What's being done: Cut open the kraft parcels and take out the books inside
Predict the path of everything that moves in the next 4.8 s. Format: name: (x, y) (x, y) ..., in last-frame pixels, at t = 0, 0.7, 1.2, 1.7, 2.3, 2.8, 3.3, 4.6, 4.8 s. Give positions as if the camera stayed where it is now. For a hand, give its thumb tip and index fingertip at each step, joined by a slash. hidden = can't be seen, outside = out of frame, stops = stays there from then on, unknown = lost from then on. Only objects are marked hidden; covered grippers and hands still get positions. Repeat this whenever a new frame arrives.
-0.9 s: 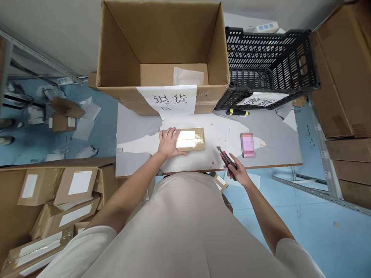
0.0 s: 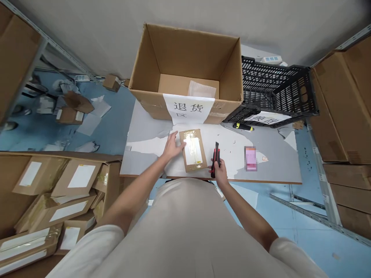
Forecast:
red and black utility knife: (216, 159) (222, 157) (221, 158) (222, 163) (233, 164) (225, 153) (222, 156) (215, 162) (215, 162)
left hand: (185, 145)/(179, 134) (187, 156)/(187, 139) (191, 162)/(193, 139) (191, 162)/(193, 139) (192, 162)/(192, 139) (184, 158)/(175, 142) (185, 163)/(191, 160) (171, 157)/(180, 143) (177, 152)/(184, 150)
right hand: (214, 160)/(214, 159) (221, 160)/(222, 153) (221, 164)/(221, 155) (221, 170)/(218, 160) (229, 169)/(229, 165) (223, 160)/(224, 155) (215, 152)/(221, 142) (201, 164)/(200, 164) (201, 153)/(198, 155)

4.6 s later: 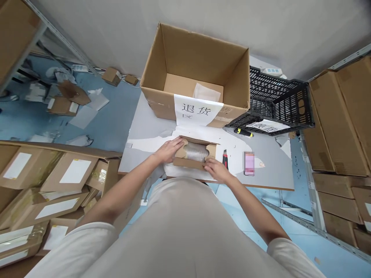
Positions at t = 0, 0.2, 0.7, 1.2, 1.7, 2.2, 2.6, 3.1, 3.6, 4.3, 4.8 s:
yellow and blue children's book: hidden hidden hidden (187, 150) (189, 150) (189, 150) (191, 151) (190, 148) (217, 141) (204, 154) (201, 152)
white foam sleeve: (195, 152) (195, 152) (195, 152) (189, 151) (190, 151) (191, 151) (192, 151) (191, 148) (214, 143) (206, 166) (187, 154)
left hand: (175, 157)/(184, 144) (182, 152)/(188, 151) (190, 161)/(183, 141) (183, 162)/(178, 138) (184, 162)/(178, 138) (183, 163)/(178, 138) (183, 163)/(178, 138) (183, 164)/(177, 138) (194, 158)/(181, 136) (191, 156)/(190, 146) (169, 145)/(172, 138)
right hand: (205, 166)/(203, 165) (205, 155)/(201, 157) (213, 156)/(212, 150) (191, 152)/(193, 149) (192, 158)/(193, 150) (192, 158)/(190, 151) (193, 159)/(192, 151) (194, 155)/(193, 151) (230, 149)/(226, 144) (228, 162)/(221, 155) (214, 159)/(210, 147)

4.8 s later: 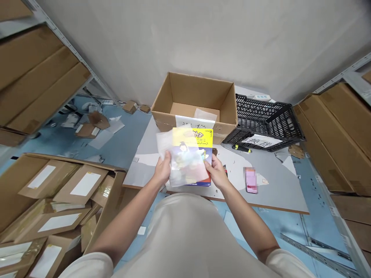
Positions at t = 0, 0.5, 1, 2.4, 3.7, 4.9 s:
yellow and blue children's book: (193, 157) (227, 152) (207, 146) (206, 145) (203, 139) hidden
white foam sleeve: (181, 158) (153, 154) (152, 160) stops
left hand: (168, 150)/(172, 148) (137, 158)/(137, 154) (185, 164)/(185, 156) (187, 163)/(186, 160) (180, 160)/(182, 164) (170, 169)/(170, 164)
right hand: (204, 162)/(202, 154) (233, 160)/(234, 156) (218, 153)/(218, 147) (220, 126)/(220, 128) (224, 119)/(220, 120) unknown

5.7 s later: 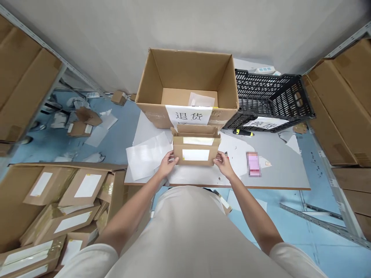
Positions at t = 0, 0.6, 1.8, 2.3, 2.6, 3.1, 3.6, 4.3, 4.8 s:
kraft parcel with white labels: (196, 149) (196, 152) (195, 152) (249, 203) (277, 265) (259, 238) hidden hidden hidden
white foam sleeve: (149, 156) (149, 156) (155, 152) (219, 190) (258, 213) (264, 216) hidden hidden hidden
taped kraft parcel: (85, 186) (85, 186) (85, 186) (85, 186) (85, 186) (85, 186) (85, 186) (77, 190) (86, 186)
left hand: (178, 158)/(176, 151) (173, 167)/(164, 157) (165, 157)/(166, 158) unknown
right hand: (213, 160)/(214, 152) (212, 165)/(214, 158) (212, 167)/(214, 163) (255, 254)/(260, 247) outside (282, 252)/(282, 248) (230, 172)/(233, 162) (86, 193)/(82, 184) (73, 184)/(78, 172)

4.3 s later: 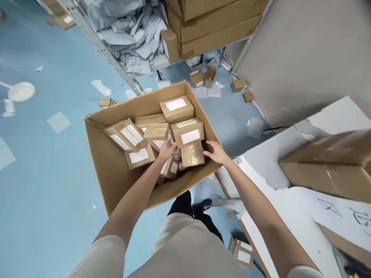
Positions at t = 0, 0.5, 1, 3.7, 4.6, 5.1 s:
taped kraft parcel: (188, 134) (187, 132) (187, 154) (265, 176) stops
taped kraft parcel with overlapping labels: (157, 135) (157, 135) (157, 135) (156, 140) (193, 160) (322, 230)
left hand: (177, 143)/(172, 139) (177, 137)/(173, 135) (174, 155)/(170, 152) (141, 135)/(138, 134) (179, 186)/(167, 173) outside/(289, 236)
right hand: (204, 152)/(205, 142) (195, 130)/(201, 125) (196, 153)/(200, 146) (167, 140)/(170, 140) (231, 169)/(235, 145) outside/(367, 231)

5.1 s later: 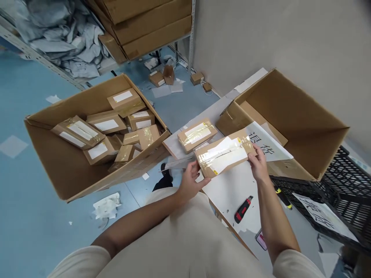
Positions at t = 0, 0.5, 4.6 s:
taped kraft parcel with overlapping labels: (225, 154) (208, 151) (209, 152)
left hand: (209, 179)/(199, 162) (202, 168)/(193, 160) (218, 191)/(219, 173)
right hand: (247, 153)/(247, 143) (223, 147)/(222, 141) (233, 209)/(241, 200)

